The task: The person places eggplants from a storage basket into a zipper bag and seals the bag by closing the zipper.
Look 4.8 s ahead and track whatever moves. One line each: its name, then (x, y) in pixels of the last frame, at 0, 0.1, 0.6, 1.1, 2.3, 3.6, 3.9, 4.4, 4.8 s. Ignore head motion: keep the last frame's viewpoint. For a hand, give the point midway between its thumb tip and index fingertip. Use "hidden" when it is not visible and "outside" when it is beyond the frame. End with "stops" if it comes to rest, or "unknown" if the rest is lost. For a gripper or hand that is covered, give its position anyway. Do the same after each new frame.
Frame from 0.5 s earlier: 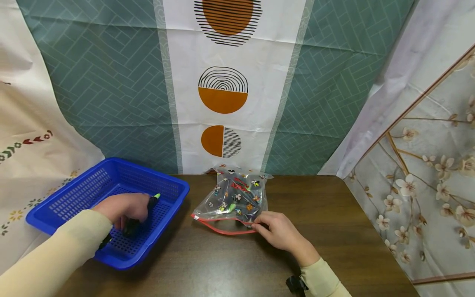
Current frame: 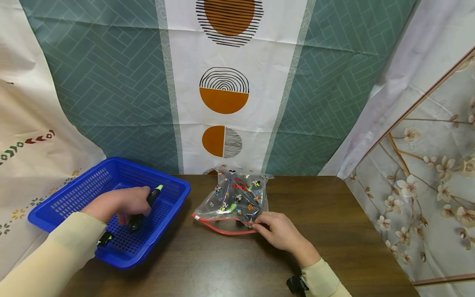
dark eggplant with green stem: (146, 207) (147, 206) (150, 204) (153, 198) (167, 188) (192, 195) (200, 199) (212, 208) (218, 216)
left hand: (145, 207) (146, 207) (150, 201) (152, 194) (165, 182) (191, 189) (198, 193) (211, 201) (218, 209)

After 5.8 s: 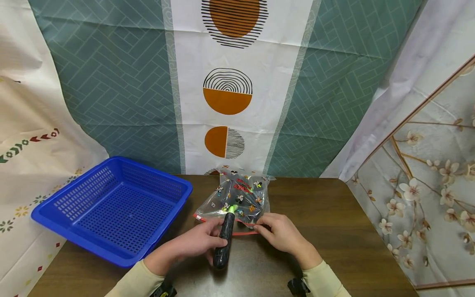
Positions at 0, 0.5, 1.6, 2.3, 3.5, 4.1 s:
dark eggplant with green stem: (225, 239) (225, 246) (220, 256) (219, 249) (225, 237) (226, 233)
left hand: (226, 233) (226, 241) (222, 252) (220, 246) (225, 237) (226, 237)

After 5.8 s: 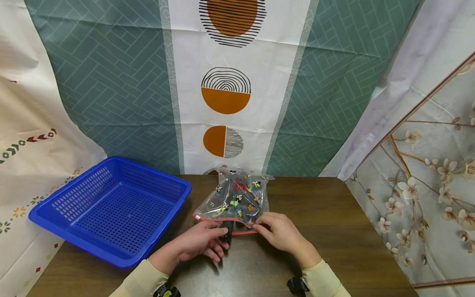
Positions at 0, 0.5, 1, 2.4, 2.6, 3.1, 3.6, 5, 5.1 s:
dark eggplant with green stem: (228, 224) (229, 217) (230, 214) (232, 206) (232, 206) (231, 203) (232, 202) hidden hidden
left hand: (227, 231) (226, 232) (226, 233) (229, 225) (230, 226) (231, 225) (230, 235) (204, 221) (205, 222)
right hand: (252, 229) (252, 229) (252, 230) (252, 229) (252, 229) (252, 229) (252, 229) (262, 221) (262, 221)

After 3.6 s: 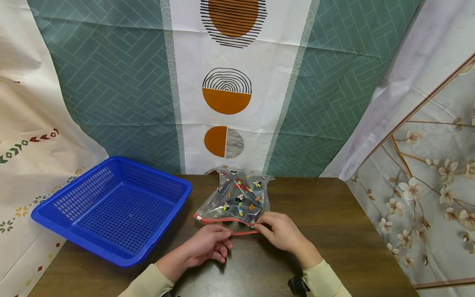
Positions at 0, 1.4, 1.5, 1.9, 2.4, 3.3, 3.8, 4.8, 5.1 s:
left hand: (230, 235) (205, 221) stops
right hand: (253, 229) (263, 221) (263, 221) (262, 221) (239, 223) (209, 222) (207, 223) (212, 226) (213, 226)

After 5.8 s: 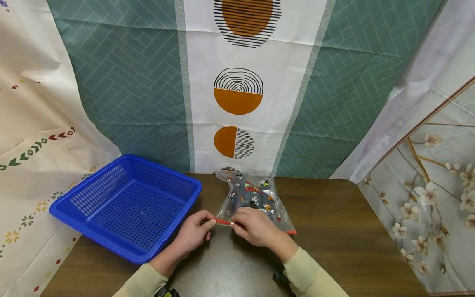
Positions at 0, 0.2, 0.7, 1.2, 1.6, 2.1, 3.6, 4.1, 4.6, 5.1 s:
right hand: (230, 226) (232, 227) (236, 227) (241, 227) (246, 227) (250, 228) (269, 227) (279, 226) (284, 225) unknown

